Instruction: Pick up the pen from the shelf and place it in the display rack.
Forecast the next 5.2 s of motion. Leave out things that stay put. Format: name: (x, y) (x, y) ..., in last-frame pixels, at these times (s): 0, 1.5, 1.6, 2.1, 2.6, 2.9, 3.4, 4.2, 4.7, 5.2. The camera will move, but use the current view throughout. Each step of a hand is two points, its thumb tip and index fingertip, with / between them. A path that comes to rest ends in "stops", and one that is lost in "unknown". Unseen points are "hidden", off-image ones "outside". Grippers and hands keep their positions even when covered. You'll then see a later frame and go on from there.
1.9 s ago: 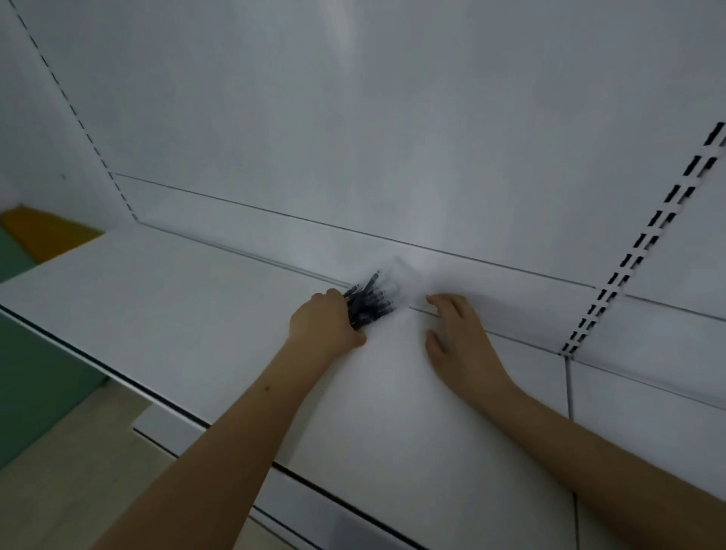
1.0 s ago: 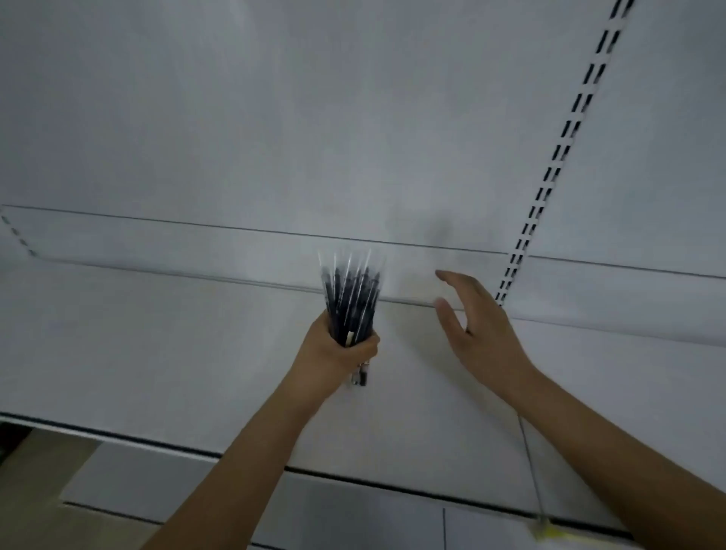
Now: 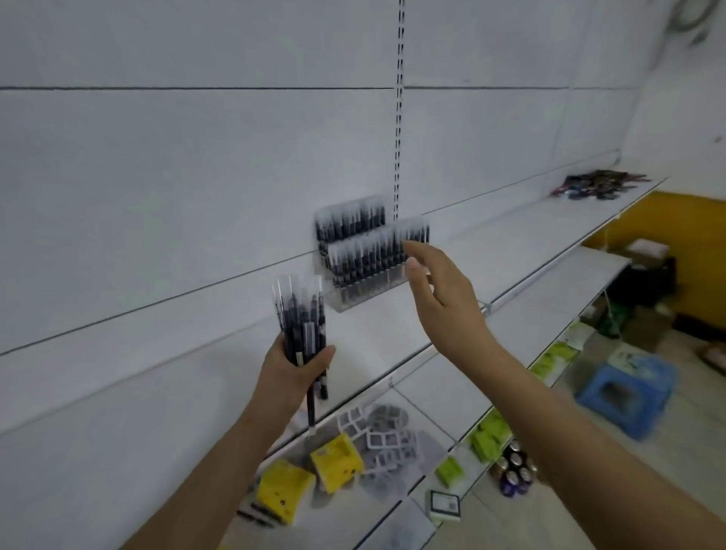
bunch of black pens: (304, 335) (389, 269) stops
black pen with clear cap: hidden (407, 187) (397, 195) (387, 200) (386, 211) hidden hidden hidden hidden hidden
black pen with clear cap: hidden hidden hidden hidden hidden hidden (420, 184) (388, 214) hidden hidden
left hand: (331, 346)/(318, 346) (408, 272)/(393, 266) (407, 274)/(393, 265) (409, 268)/(393, 260) (409, 269)/(395, 264) (412, 262)/(395, 264) (404, 272)/(397, 267) (403, 272)/(394, 266) (404, 266)/(396, 269) (404, 262)/(396, 271)
right hand: (411, 259)/(403, 241) (411, 182)/(414, 181) (400, 189)/(402, 190) (385, 189)/(387, 193) (385, 209)/(392, 216) (406, 220)/(413, 234) (429, 172)/(425, 177) (385, 206)/(389, 212) (400, 236)/(403, 240) (417, 213)/(419, 216)

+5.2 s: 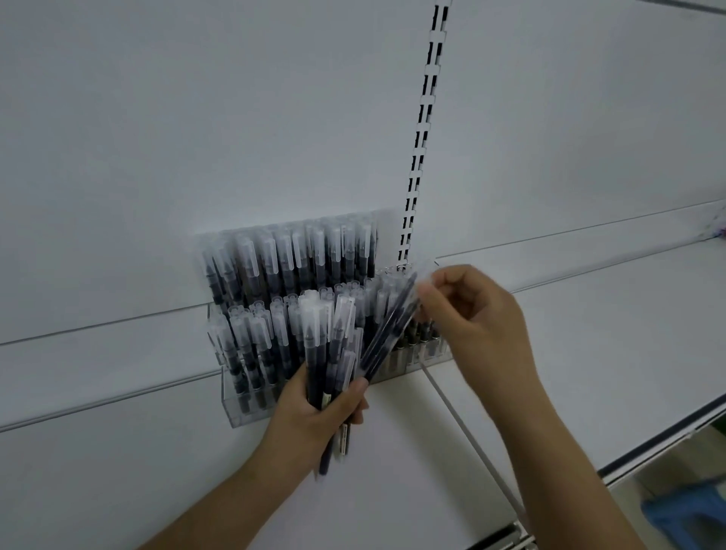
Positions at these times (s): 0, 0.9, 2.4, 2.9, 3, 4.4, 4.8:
black pen with clear cap: (397, 327) (388, 379) hidden hidden hidden hidden hidden
black pen with clear cap: hidden hidden (375, 339) (426, 217) (409, 225) hidden hidden
black pen with clear cap: hidden hidden hidden hidden hidden (361, 368) (449, 227)
right hand: (419, 286)/(423, 293) (388, 313)/(393, 320) (380, 281)/(394, 304) (456, 181)/(446, 194) (436, 194)/(426, 203) (370, 327)/(364, 340) (512, 167)/(527, 169)

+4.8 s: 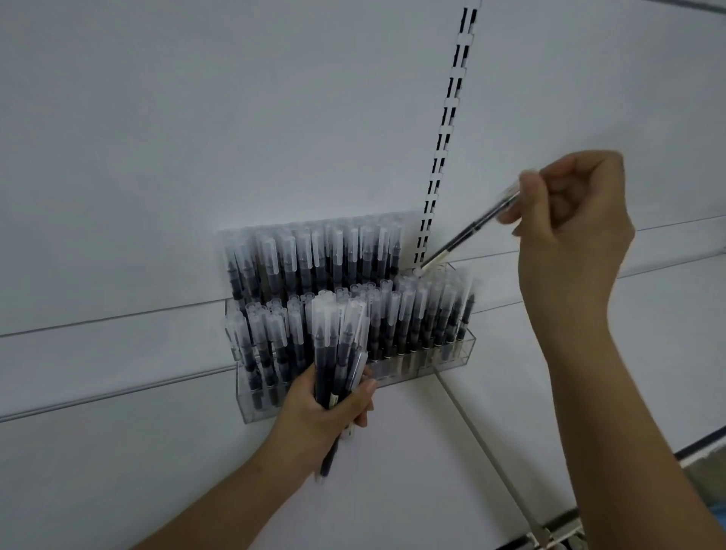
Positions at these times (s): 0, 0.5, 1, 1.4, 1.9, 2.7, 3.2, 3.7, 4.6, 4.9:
bunch of black pens: (337, 370) (336, 371) (336, 369) (336, 367) (338, 365) (339, 366) (341, 367) (353, 374) (398, 349) (396, 348)
black pen with clear cap: (471, 230) (412, 244) (404, 251) hidden hidden hidden hidden hidden hidden hidden
black pen with clear cap: hidden hidden hidden (359, 384) (469, 223) (407, 250) hidden hidden hidden hidden
black pen with clear cap: hidden hidden hidden hidden hidden hidden hidden (391, 352) (436, 220) (419, 236)
left hand: (374, 381)/(365, 378) (373, 379)/(365, 378) (372, 384)/(367, 376) (377, 387)/(363, 387) (364, 374)/(362, 388) (367, 377)/(363, 383) (374, 375)/(369, 397) (387, 378)/(390, 401) (433, 354)/(426, 376) (432, 354)/(427, 365)
right hand: (538, 171)/(553, 174) (427, 210)/(428, 213) (417, 231)/(421, 212) (353, 363)/(367, 365) (518, 181)/(513, 185) (404, 223)/(410, 229) (404, 260)/(412, 268) (395, 334)/(399, 334) (444, 201)/(447, 208) (419, 210)/(426, 229)

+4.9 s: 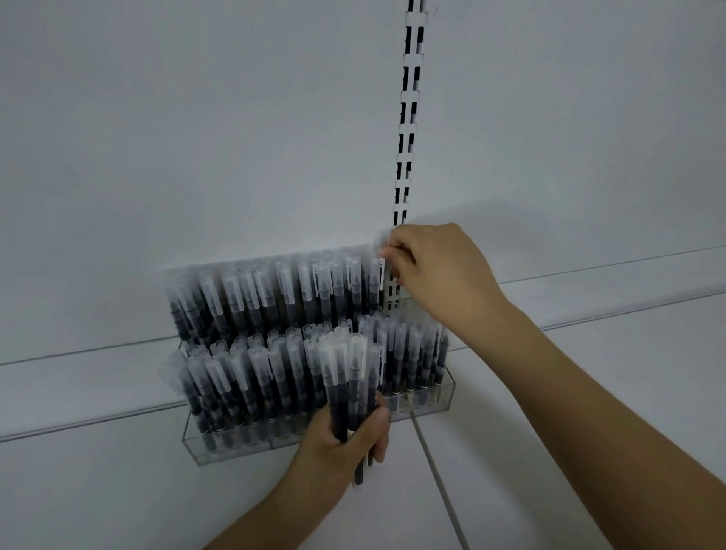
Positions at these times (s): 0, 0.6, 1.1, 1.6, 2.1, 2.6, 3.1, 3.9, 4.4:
black pen with clear cap: hidden (376, 391) (479, 270) (402, 263) (388, 281) hidden hidden hidden hidden
black pen with clear cap: hidden hidden hidden hidden hidden hidden (475, 278) (391, 279) hidden
left hand: (386, 409)/(388, 417) (387, 410)/(387, 430) (388, 406)/(388, 423) (381, 408)/(387, 427) (382, 412)/(388, 425) (385, 418)/(393, 426) (390, 420)/(398, 422) stops
right hand: (384, 242)/(394, 262) (369, 368)/(386, 370) (516, 242)/(503, 250) (412, 234)/(410, 243) (384, 263)/(390, 276) (391, 338)/(398, 351) (538, 249)/(505, 262) (386, 261)/(391, 271) (382, 283)/(397, 298)

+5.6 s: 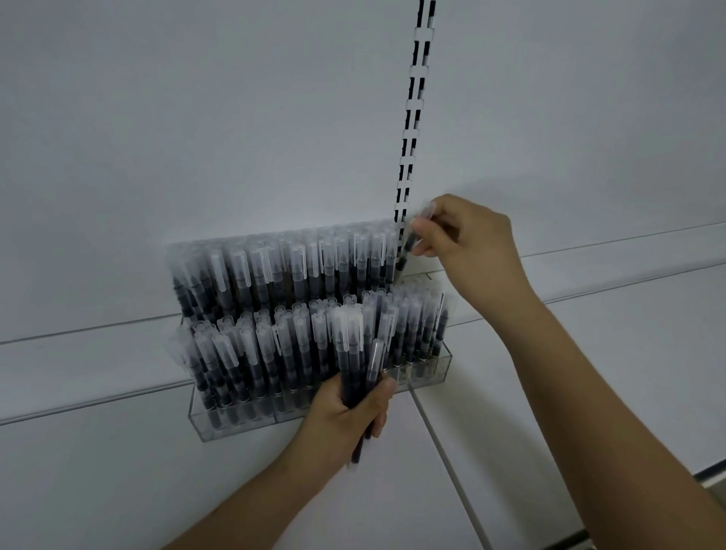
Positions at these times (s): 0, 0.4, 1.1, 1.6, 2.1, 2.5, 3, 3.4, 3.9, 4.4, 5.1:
black pen with clear cap: (412, 242) (397, 252) hidden hidden hidden hidden hidden hidden hidden hidden hidden
black pen with clear cap: hidden hidden hidden (487, 267) (421, 242) (401, 254) hidden hidden hidden hidden hidden
black pen with clear cap: hidden hidden hidden hidden hidden hidden hidden (371, 383) (471, 242) (432, 245) (401, 264)
left hand: (392, 379)/(380, 411) (392, 378)/(382, 407) (395, 380)/(384, 411) (395, 384)/(386, 405) (389, 384)/(380, 408) (390, 383)/(379, 411) (390, 382)/(374, 414) (391, 384)/(382, 413) (375, 369)/(381, 403) stops
right hand: (417, 219)/(418, 229) (400, 223)/(408, 244) (387, 327)/(400, 351) (532, 211)/(517, 230) (436, 215)/(437, 221) (404, 234)/(411, 243) (419, 263)/(422, 280) (368, 364)/(373, 359) (534, 215)/(512, 208) (461, 209)/(442, 215) (400, 261)/(404, 261)

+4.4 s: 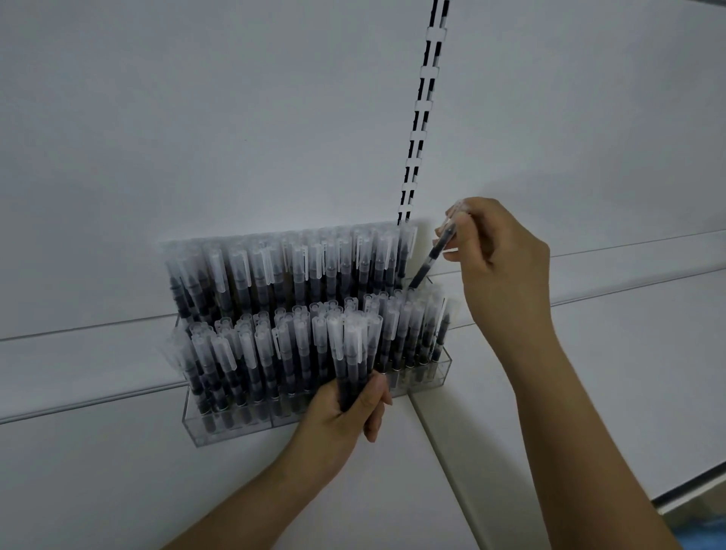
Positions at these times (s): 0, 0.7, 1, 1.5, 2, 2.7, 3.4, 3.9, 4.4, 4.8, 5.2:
bunch of black pens: (353, 370) (353, 371) (356, 370) (360, 368) (362, 368) (365, 368) (370, 376) (370, 375) (369, 374) (376, 370) (368, 366)
black pen with clear cap: (437, 249) (403, 267) hidden hidden hidden hidden hidden hidden hidden hidden hidden
black pen with clear cap: hidden hidden hidden (487, 245) (422, 246) (418, 252) hidden hidden hidden hidden hidden
black pen with clear cap: hidden hidden hidden hidden hidden hidden (505, 238) (418, 260) (416, 258) hidden hidden
black pen with clear cap: hidden hidden hidden hidden hidden hidden hidden hidden hidden (399, 357) (497, 227)
left hand: (377, 375)/(385, 407) (377, 375)/(385, 408) (381, 373)/(390, 406) (385, 378)/(394, 404) (386, 378)/(395, 406) (390, 384)/(392, 413) (397, 389)/(399, 417) (397, 391)/(399, 416) (395, 390)/(397, 414) (390, 388)/(393, 407) (382, 381)/(391, 408)
right hand: (467, 213)/(448, 219) (403, 264)/(407, 264) (399, 311)/(403, 319) (540, 214)/(531, 222) (433, 217)/(433, 225) (393, 344)/(401, 329) (533, 233)/(532, 232) (417, 250)/(426, 254) (413, 307)/(423, 321) (402, 347)/(407, 349) (532, 207)/(532, 205)

